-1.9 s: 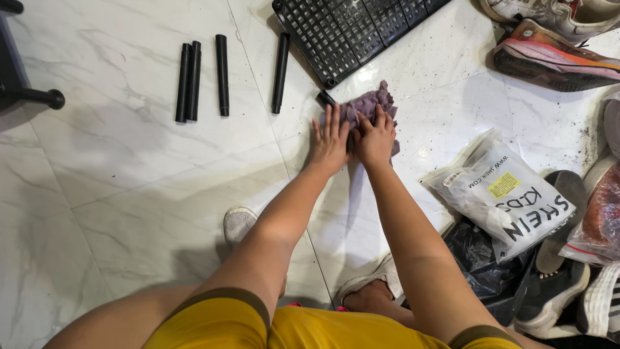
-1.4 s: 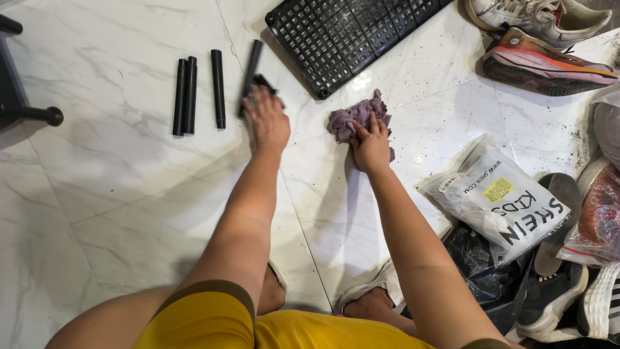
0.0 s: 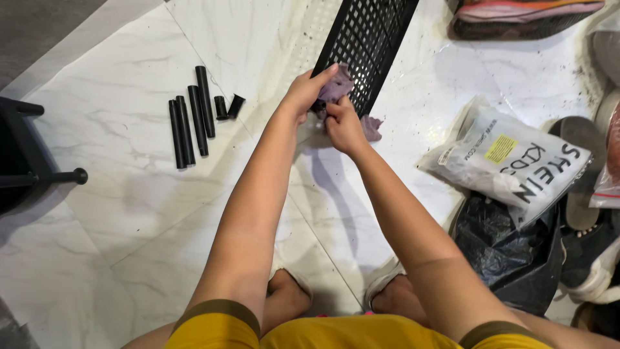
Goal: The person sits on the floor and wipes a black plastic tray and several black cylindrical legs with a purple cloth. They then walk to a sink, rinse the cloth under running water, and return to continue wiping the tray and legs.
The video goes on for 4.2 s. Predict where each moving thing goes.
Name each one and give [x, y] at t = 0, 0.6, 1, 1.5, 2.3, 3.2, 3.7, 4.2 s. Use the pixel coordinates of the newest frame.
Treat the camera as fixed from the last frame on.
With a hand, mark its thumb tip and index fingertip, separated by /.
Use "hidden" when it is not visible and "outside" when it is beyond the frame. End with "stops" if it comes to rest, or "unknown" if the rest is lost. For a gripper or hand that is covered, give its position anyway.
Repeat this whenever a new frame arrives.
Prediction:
black perforated plastic tray: [366, 47] [355, 66] [346, 70] [345, 73] outside outside outside outside
purple cloth: [338, 89] [323, 91] [318, 115] [415, 107] outside outside [439, 45] [476, 44]
left hand: [332, 71]/[332, 78] [290, 87]/[314, 101] [312, 88]/[308, 88] [294, 77]/[299, 83] [301, 43]/[290, 35] outside outside outside
right hand: [329, 121]/[321, 115] [320, 122]/[308, 110] [311, 148]/[308, 141] [453, 95]/[437, 87] outside outside outside outside

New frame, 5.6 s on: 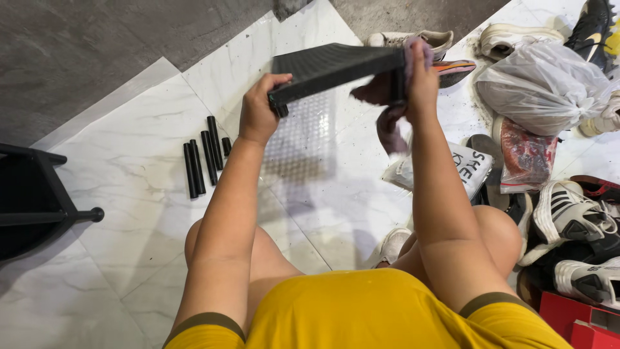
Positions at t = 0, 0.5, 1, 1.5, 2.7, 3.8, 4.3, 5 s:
black perforated plastic tray: [334, 72] [298, 69] [272, 80] [279, 86] [369, 51] [325, 94] [311, 107] [319, 101]
purple cloth: [392, 102] [331, 103] [355, 118] [351, 123] [350, 121] [379, 102] [334, 108] [302, 121]
left hand: [285, 90]/[287, 80] [322, 100]/[324, 91] [314, 94]/[316, 82] [331, 120]/[333, 93] [309, 98]/[308, 86] [267, 85]/[282, 91] [250, 97]/[274, 103] [236, 90]/[264, 99]
right hand: [420, 46]/[404, 59] [328, 109]/[327, 89] [363, 92]/[352, 103] [368, 89]/[354, 99] [408, 93]/[383, 83] [386, 78]/[376, 86] [345, 100]/[351, 95] [253, 112]/[258, 106]

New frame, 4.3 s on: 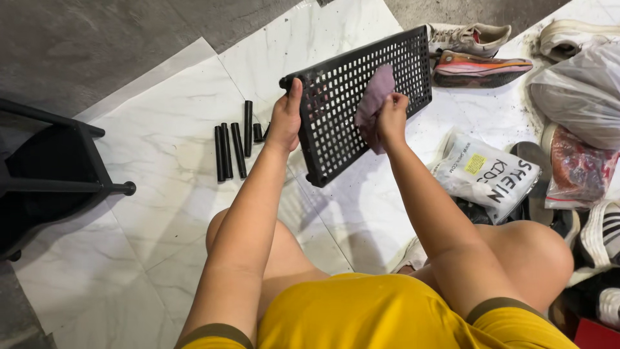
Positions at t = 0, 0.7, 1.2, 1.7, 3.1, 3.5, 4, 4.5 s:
black perforated plastic tray: [356, 99] [364, 94] [364, 107] [375, 96] [380, 78] [366, 68] [344, 73] [374, 85]
purple cloth: [374, 102] [346, 113] [372, 122] [361, 117] [331, 130] [341, 147] [354, 123] [347, 128]
left hand: [294, 83]/[317, 92] [279, 74]/[306, 86] [286, 96]/[304, 101] [293, 93]/[310, 98] [301, 74]/[317, 86] [307, 74]/[324, 87] [281, 72]/[296, 79] [288, 77]/[301, 84]
right hand: [388, 94]/[394, 90] [296, 100]/[301, 94] [317, 82]/[324, 91] [314, 86]/[323, 90] [334, 108]/[324, 94] [344, 107]/[329, 98] [366, 102]/[352, 100] [333, 88]/[340, 76]

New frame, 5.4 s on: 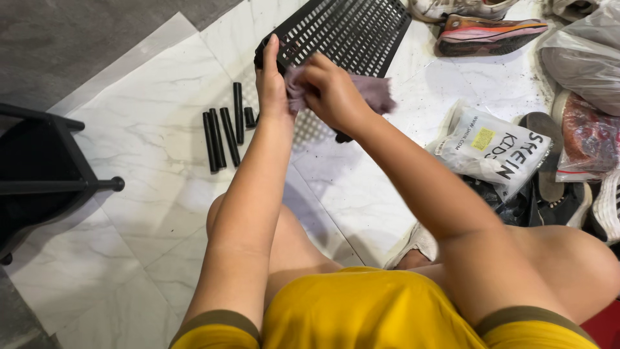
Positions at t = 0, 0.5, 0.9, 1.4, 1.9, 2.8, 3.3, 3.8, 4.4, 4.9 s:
black perforated plastic tray: [339, 44] [328, 35] [322, 34] [315, 29] [285, 16] [280, 21] [272, 25] [272, 25] [274, 24] [283, 35]
purple cloth: [354, 93] [373, 104] [406, 89] [377, 72] [331, 71] [321, 57] [346, 44] [354, 61] [345, 51] [322, 78]
left hand: [270, 43]/[284, 40] [290, 50]/[297, 44] [282, 61]/[297, 54] [304, 65]/[324, 62] [275, 64]/[295, 52] [267, 68]/[290, 59] [261, 68]/[279, 56] [272, 70]/[289, 63] [272, 58]/[301, 48] [281, 70]/[303, 71]
right hand: [306, 95]/[301, 86] [393, 63]/[398, 57] [432, 49]/[445, 40] [392, 59]/[394, 48] [345, 48]/[335, 32] [316, 61]/[315, 54] [367, 21]/[358, 12] [380, 18]/[375, 6] [393, 20]/outside [310, 109]/[303, 94]

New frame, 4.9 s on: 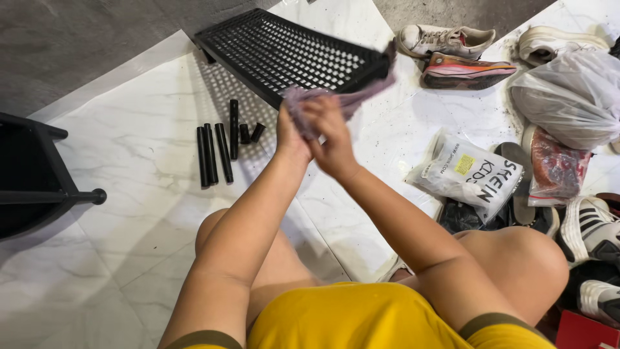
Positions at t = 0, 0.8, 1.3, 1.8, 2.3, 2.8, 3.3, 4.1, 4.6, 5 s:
black perforated plastic tray: [294, 58] [286, 67] [291, 67] [315, 81] [380, 101] [410, 92] [408, 86] [360, 103] [361, 92] [358, 104]
purple cloth: [329, 100] [360, 111] [362, 125] [409, 74] [351, 101] [484, 58] [480, 71] [368, 82] [339, 78] [376, 36]
left hand: [289, 90]/[310, 92] [286, 110]/[294, 111] [284, 110]/[291, 113] [316, 121]/[315, 114] [334, 147]/[336, 129] [350, 149]/[354, 122] [358, 112]/[351, 92] [335, 120]/[341, 102] [327, 126]/[334, 98] [335, 133]/[341, 111]
right hand: [316, 128]/[311, 114] [392, 75]/[370, 76] [393, 70]/[372, 75] [448, 31]/[430, 52] [377, 84]/[382, 82] [474, 60]/[484, 59] [464, 68]/[469, 58] [364, 91]/[368, 74] [344, 89]/[344, 95] [378, 36]/[378, 35]

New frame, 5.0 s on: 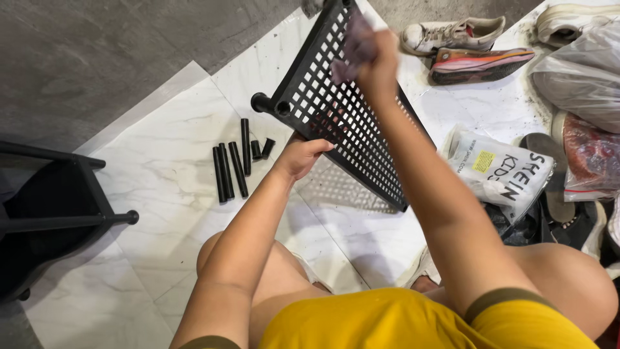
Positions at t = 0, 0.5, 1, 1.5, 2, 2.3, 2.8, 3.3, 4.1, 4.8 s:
black perforated plastic tray: [349, 114] [355, 114] [353, 115] [346, 112] [359, 101] [348, 113] [359, 99] [363, 90] [344, 85] [323, 103]
purple cloth: [356, 48] [365, 28] [355, 13] [362, 31] [306, 107] [382, 128] [312, 69] [291, 46] [311, 94] [400, 123]
left hand: [329, 145]/[334, 123] [337, 149]/[343, 125] [333, 143]/[339, 121] [330, 136]/[337, 115] [328, 127]/[328, 110] [304, 113]/[309, 105] [313, 124]/[315, 89] [311, 129]/[311, 96] [302, 111]/[298, 78] [264, 104]/[270, 105]
right hand: [358, 48]/[357, 48] [354, 28]/[365, 22] [358, 3]/[352, 2] [371, 37]/[370, 15] [314, 131]/[313, 118] [380, 140]/[385, 132] [324, 87]/[322, 74] [301, 56]/[300, 40] [318, 110]/[322, 98] [410, 114]/[409, 113]

